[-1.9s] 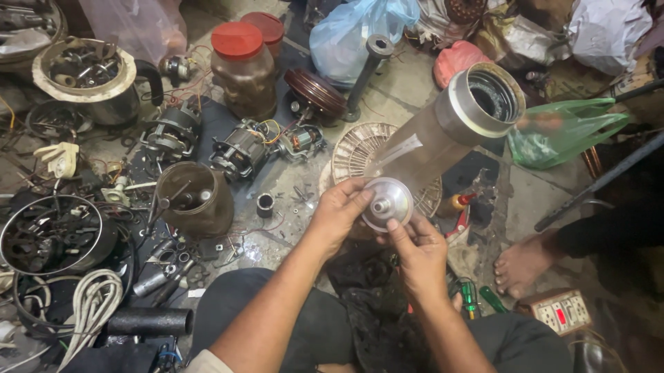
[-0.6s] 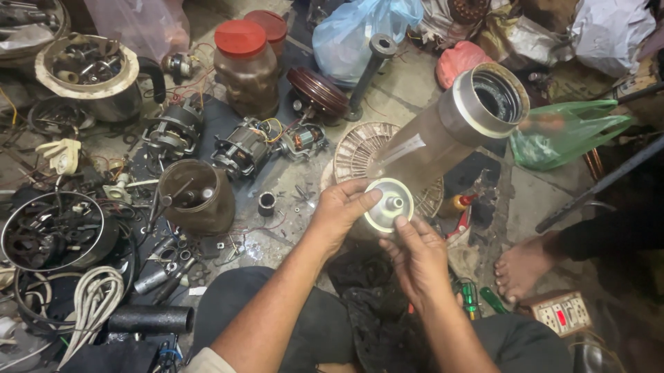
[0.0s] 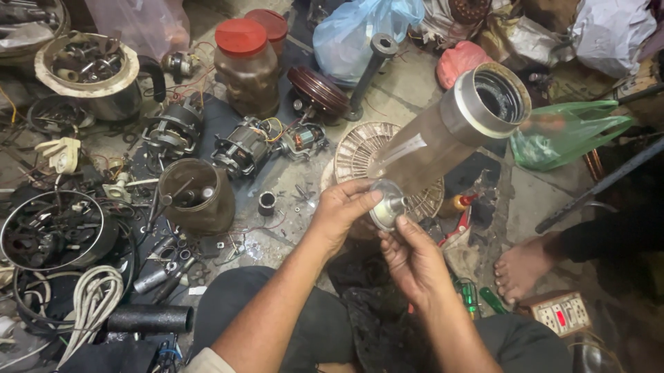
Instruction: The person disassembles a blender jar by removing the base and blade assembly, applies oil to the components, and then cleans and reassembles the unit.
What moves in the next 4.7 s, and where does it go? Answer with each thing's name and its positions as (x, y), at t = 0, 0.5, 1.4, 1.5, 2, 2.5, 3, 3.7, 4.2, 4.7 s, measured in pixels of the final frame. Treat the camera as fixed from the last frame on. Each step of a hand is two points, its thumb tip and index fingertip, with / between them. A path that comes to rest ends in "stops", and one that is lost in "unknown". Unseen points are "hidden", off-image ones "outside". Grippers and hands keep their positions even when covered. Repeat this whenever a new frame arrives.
round metal blade base disc: (388, 205) (408, 210) (411, 207) (408, 207) (390, 204) (381, 200) (377, 200) (378, 195) (329, 175) (289, 158)
left hand: (375, 194)/(381, 186) (391, 228)/(396, 220) (388, 227)/(397, 216) (386, 227)/(397, 212) (384, 207)/(388, 195) (379, 202)/(390, 188) (375, 202)/(384, 183) (374, 194)/(383, 182) (347, 182)/(366, 177) (293, 161)/(293, 160)
right hand: (403, 219)/(393, 213) (416, 215)/(405, 207) (419, 211)/(418, 198) (418, 211)/(415, 197) (398, 217)/(410, 191) (388, 211)/(408, 179) (384, 207)/(404, 188) (387, 204)/(397, 197) (384, 209)/(389, 199) (335, 304)/(341, 275)

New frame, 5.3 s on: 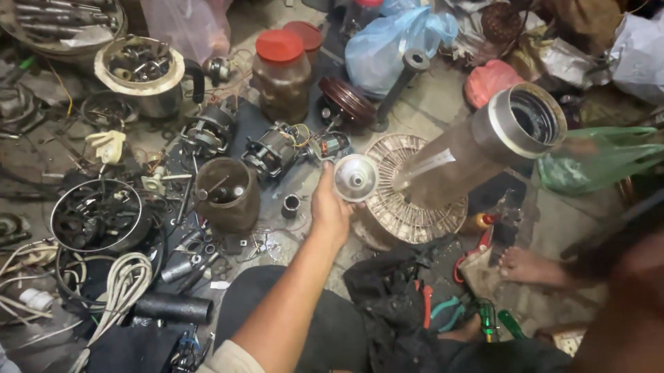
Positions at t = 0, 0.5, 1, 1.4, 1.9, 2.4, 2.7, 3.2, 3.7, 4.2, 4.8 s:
round metal blade base disc: (355, 178) (367, 182) (363, 184) (363, 185) (365, 183) (365, 184) (366, 184) (366, 164) (359, 166) (357, 164) (349, 163)
left hand: (326, 165)/(350, 165) (349, 172)/(362, 169) (354, 180)/(361, 179) (360, 185)/(363, 179) (361, 183)/(365, 179) (361, 183)/(365, 179) (361, 183)/(366, 178) (364, 164)/(367, 156) (354, 161)/(352, 154) (352, 165)/(349, 148) (344, 166)/(341, 149)
right hand: (649, 198)/(636, 166) (382, 207)/(407, 165) (361, 203)/(373, 171) (361, 205)/(375, 173) (362, 204)/(377, 170) (361, 204)/(377, 171) (362, 204)/(378, 172) (367, 185)/(384, 155) (365, 184)/(383, 155) (362, 182)/(379, 154) (355, 179)/(369, 152)

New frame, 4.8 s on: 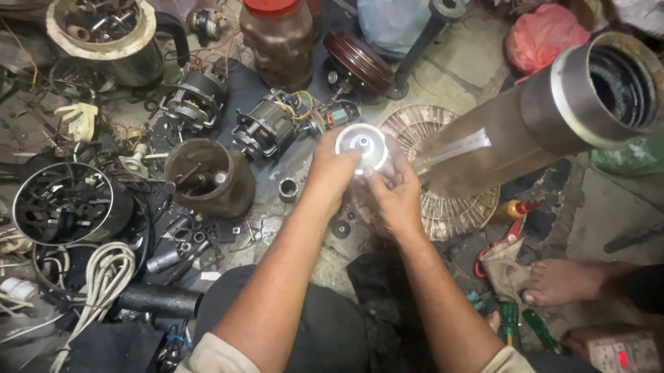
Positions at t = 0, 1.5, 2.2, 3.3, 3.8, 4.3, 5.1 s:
round metal blade base disc: (361, 148) (361, 140) (372, 144) (352, 143) (363, 152) (370, 153) (376, 180)
black cloth rag: (384, 298) (583, 251) (585, 341) stops
red-handled pliers: hidden (446, 291) (428, 314) outside stops
thin screwdriver: hidden hidden hidden hidden (387, 197) (390, 195) (419, 204)
left hand: (354, 151)/(351, 129) (365, 140)/(368, 126) (356, 130)/(371, 126) (325, 121)/(365, 116) (340, 126)/(379, 133) (348, 129)/(378, 133) (385, 161)/(390, 169)
right hand: (367, 169)/(386, 134) (580, 243)/(600, 235) (422, 265)/(441, 250) (451, 274)/(446, 269) (390, 226)/(394, 200) (392, 216)/(396, 189) (429, 223)/(416, 192)

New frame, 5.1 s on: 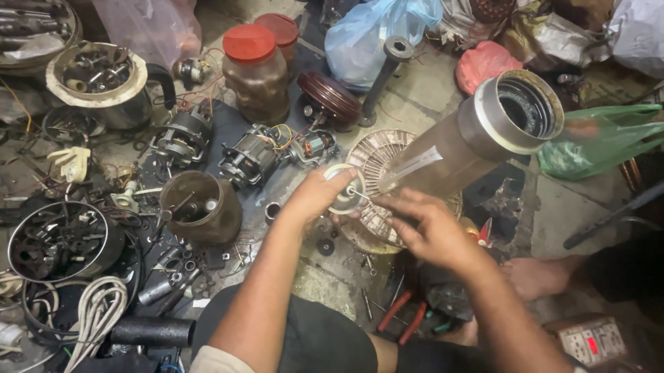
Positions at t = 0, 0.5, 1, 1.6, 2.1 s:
round metal blade base disc: (345, 189) (349, 186) (349, 190) (344, 179) (355, 179)
thin screwdriver: (382, 204) (385, 205) (390, 201) (370, 195) (387, 197)
left hand: (351, 171)/(357, 178) (353, 164)/(364, 178) (341, 163)/(359, 170) (345, 166)/(353, 170) (361, 174)/(364, 161)
right hand: (393, 220)/(378, 194) (389, 230)/(375, 206) (388, 214)/(385, 194) (381, 222)/(372, 196) (409, 202)/(391, 192)

